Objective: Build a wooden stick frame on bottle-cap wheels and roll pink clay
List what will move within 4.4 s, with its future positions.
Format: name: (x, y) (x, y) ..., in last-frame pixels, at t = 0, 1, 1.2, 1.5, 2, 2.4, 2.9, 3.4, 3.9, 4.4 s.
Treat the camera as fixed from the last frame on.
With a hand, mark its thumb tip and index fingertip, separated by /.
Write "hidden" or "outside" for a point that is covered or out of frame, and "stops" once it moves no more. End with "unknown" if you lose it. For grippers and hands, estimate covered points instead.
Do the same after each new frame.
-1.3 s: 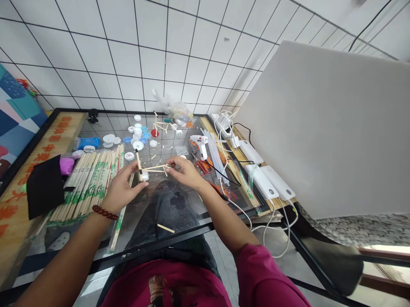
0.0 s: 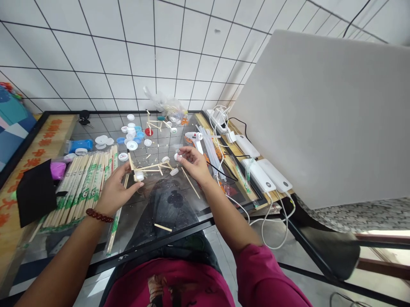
right hand: (176, 158)/(178, 150) (175, 178)/(172, 161) (174, 179)/(172, 162) (174, 179)/(172, 161) (173, 177)/(172, 167) (173, 178)/(172, 171) (173, 178)/(171, 170) (172, 180)/(171, 163) stops

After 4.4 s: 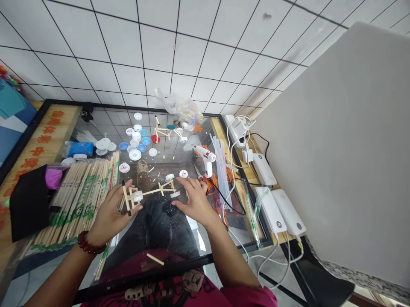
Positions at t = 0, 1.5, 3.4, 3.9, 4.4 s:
wooden stick frame with white bottle-cap wheels: (151, 192) (152, 192) hidden (153, 200) (154, 200)
right hand: (173, 201)/(174, 180) (173, 202)/(176, 178) (188, 182)/(186, 181) (202, 159)/(209, 161) unknown

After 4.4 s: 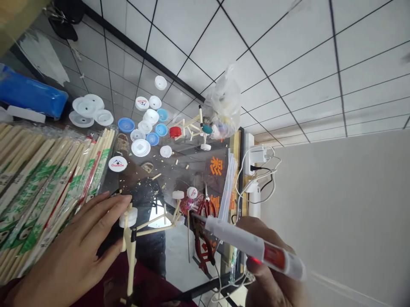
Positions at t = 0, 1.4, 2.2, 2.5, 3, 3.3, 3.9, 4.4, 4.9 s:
wooden stick frame with white bottle-cap wheels: (151, 228) (150, 228) (150, 228) (150, 228) (150, 228) (150, 227) (146, 224) (149, 218) (149, 215)
white hot glue gun: hidden (229, 254) (229, 254) (225, 249) (218, 247) (219, 248) (222, 249) (226, 269) hidden
left hand: (120, 234)/(127, 200) (118, 232)/(130, 200) (117, 233)/(129, 200) (119, 232)/(130, 200) (119, 233)/(130, 199) (120, 232)/(130, 199) (117, 233)/(127, 198) (125, 227)/(128, 194) (125, 227)/(130, 194)

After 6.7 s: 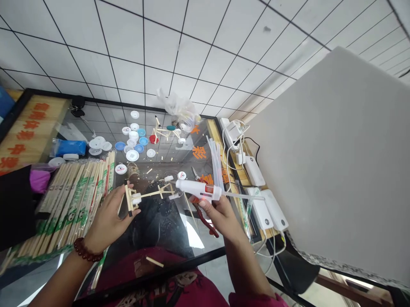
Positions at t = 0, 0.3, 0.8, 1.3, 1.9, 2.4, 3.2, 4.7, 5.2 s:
white hot glue gun: (199, 189) (204, 160) (201, 159) stops
bag of pink clay: (40, 180) (40, 180) (40, 180) (40, 180) (40, 180) (40, 180) (40, 180) (40, 180) (19, 191)
left hand: (138, 206)/(132, 185) (137, 206)/(132, 184) (137, 206)/(130, 182) (136, 209)/(131, 184) (134, 215)/(133, 191) (138, 208)/(133, 182) (139, 206)/(130, 180) (40, 170)/(25, 159) (44, 185)/(23, 179)
right hand: (198, 200)/(191, 198) (199, 166)/(196, 162) (195, 169)/(197, 162) (190, 192)/(196, 175) (171, 196)/(166, 182) (186, 191)/(186, 178) (177, 198)/(179, 186) (165, 262)/(155, 267) (162, 258)/(154, 261)

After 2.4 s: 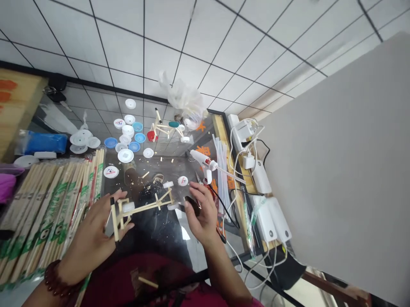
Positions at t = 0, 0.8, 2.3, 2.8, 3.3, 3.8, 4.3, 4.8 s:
bag of pink clay: (6, 186) (6, 186) (6, 186) outside hidden outside (142, 300) (142, 290)
left hand: (130, 221)/(123, 191) (131, 219)/(120, 186) outside (5, 191)/outside unknown
right hand: (188, 203)/(189, 190) (177, 211)/(179, 197) (160, 289)/(147, 298) (156, 284)/(146, 291) (150, 306)/outside outside/(136, 291) (142, 302)/(145, 268) (145, 289)/(147, 259)

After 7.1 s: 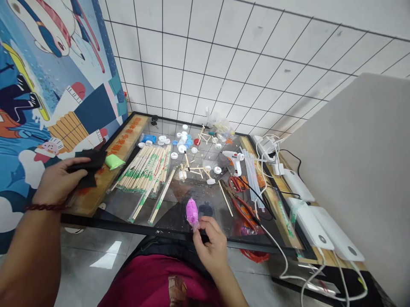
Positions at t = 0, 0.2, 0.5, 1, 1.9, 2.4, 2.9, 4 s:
bag of pink clay: (192, 212) (192, 212) (192, 212) (197, 210) (163, 208) (185, 217) (184, 213) (150, 193)
black fabric sheet: (90, 164) (98, 160) (110, 154) stops
bag of green clay: (115, 161) (115, 161) (115, 161) (128, 151) stops
right hand: (199, 228)/(195, 230) (199, 228)/(195, 230) (199, 228)/(195, 230) (203, 225)/(199, 228) (175, 230)/(178, 214) (183, 221)/(185, 204) (186, 218)/(193, 198) (176, 230)/(180, 211)

